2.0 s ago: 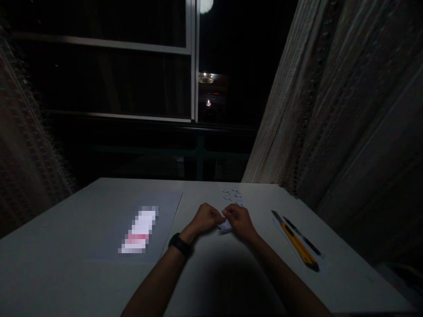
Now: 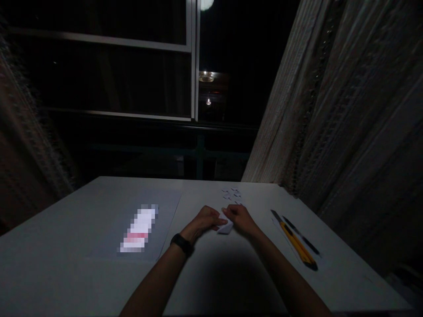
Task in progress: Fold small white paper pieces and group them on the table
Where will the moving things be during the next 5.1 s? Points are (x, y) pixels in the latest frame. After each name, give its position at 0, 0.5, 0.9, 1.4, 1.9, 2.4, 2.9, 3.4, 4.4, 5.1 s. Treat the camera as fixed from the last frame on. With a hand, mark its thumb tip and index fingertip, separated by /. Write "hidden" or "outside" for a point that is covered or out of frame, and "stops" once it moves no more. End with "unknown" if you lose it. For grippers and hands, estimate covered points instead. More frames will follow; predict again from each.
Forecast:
small folded white paper: (225, 225) (220, 206) (220, 210) (225, 213) (229, 214) (225, 211) (218, 213) (222, 216) stops
left hand: (229, 222)/(218, 223) (219, 203)/(220, 206) (218, 203)/(217, 204) (222, 207)/(221, 209) (228, 212)/(222, 223) (223, 207)/(220, 216) (219, 205)/(214, 199) (223, 209)/(222, 207) (227, 209)/(224, 203) (226, 210)/(223, 203)
right hand: (224, 209)/(227, 218) (221, 212)/(224, 203) (223, 213)/(226, 214) (221, 216)/(224, 209) (225, 219)/(227, 206) (223, 215)/(226, 201) (223, 219)/(221, 211) (225, 212)/(225, 212) (227, 207)/(227, 208) (225, 213)/(227, 212)

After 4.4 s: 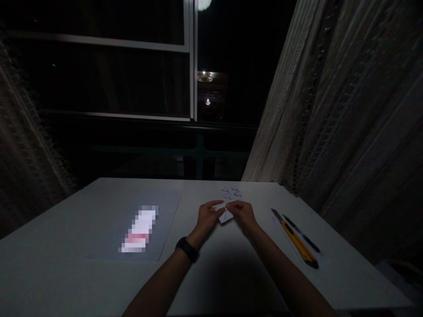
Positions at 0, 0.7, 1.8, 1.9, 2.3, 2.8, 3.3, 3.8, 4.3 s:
left hand: (227, 209)/(224, 202) (226, 209)/(223, 203) (228, 208)/(225, 202) (227, 207)/(225, 202) (230, 213)/(226, 204) (228, 211)/(225, 202) (225, 205)/(224, 209) stops
right hand: (227, 206)/(227, 207) (225, 212)/(228, 211) (229, 205)/(232, 205) (229, 205)/(232, 205) (228, 206)/(231, 207) (229, 207)/(231, 203) (225, 211)/(228, 206) (223, 212)/(226, 207) (221, 215)/(224, 207)

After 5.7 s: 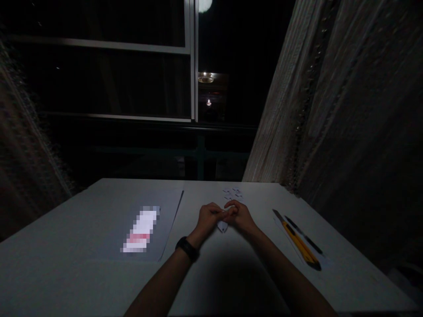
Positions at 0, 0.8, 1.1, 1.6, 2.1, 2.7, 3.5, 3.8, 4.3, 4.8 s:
small folded white paper: (223, 223) (223, 224) (223, 222) (226, 223) (226, 221) (224, 213) (226, 219) stops
left hand: (228, 214)/(226, 216) (227, 213)/(225, 216) (226, 210)/(225, 213) (226, 212)/(226, 215) (224, 209)/(220, 220) (220, 203)/(219, 215) (224, 210)/(223, 217) (221, 205)/(220, 214) (224, 209)/(222, 217) (224, 209)/(222, 217)
right hand: (223, 219)/(226, 209) (224, 218)/(224, 209) (224, 217)/(224, 208) (225, 217)/(225, 208) (224, 215)/(225, 205) (224, 208)/(224, 201) (223, 217)/(225, 207) (226, 208)/(225, 203) (223, 218)/(224, 209) (223, 217)/(225, 206)

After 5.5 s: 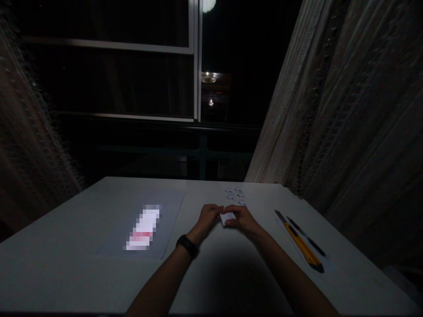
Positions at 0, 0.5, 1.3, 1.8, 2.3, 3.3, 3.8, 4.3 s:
right hand: (225, 224)/(223, 213) (225, 222)/(222, 215) (224, 223)/(221, 212) (224, 221)/(221, 211) (224, 220)/(220, 214) (223, 224)/(224, 220) (226, 214)/(226, 215) (226, 215)/(226, 212)

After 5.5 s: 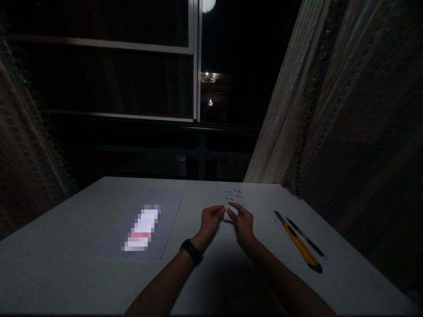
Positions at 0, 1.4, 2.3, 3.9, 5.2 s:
small folded white paper: (229, 213) (225, 218) (230, 223) (230, 231) (229, 223)
left hand: (226, 210)/(227, 208) (226, 210)/(224, 205) (229, 210)/(229, 221) unknown
right hand: (228, 210)/(229, 204) (227, 211)/(228, 207) (230, 211)/(230, 212) (226, 217)/(227, 218) (228, 211)/(228, 212)

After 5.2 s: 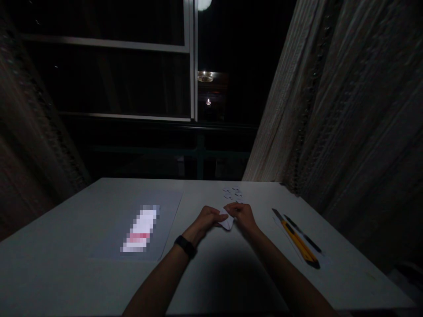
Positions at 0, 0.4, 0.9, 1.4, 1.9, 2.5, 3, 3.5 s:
small folded white paper: (227, 221) (226, 223) (224, 209) (227, 214) (227, 212) (224, 209) stops
left hand: (229, 216)/(226, 222) (228, 217)/(215, 221) (224, 207)/(221, 213) (225, 212)/(224, 211) (225, 210)/(223, 209) (220, 205)/(219, 205) (222, 205)/(220, 199) (222, 205)/(221, 199)
right hand: (226, 210)/(226, 211) (225, 208)/(225, 211) (223, 214)/(225, 205) (221, 220)/(222, 207) (222, 219)/(225, 207) (222, 217)/(225, 202) (225, 209)/(226, 203) (226, 210)/(225, 204)

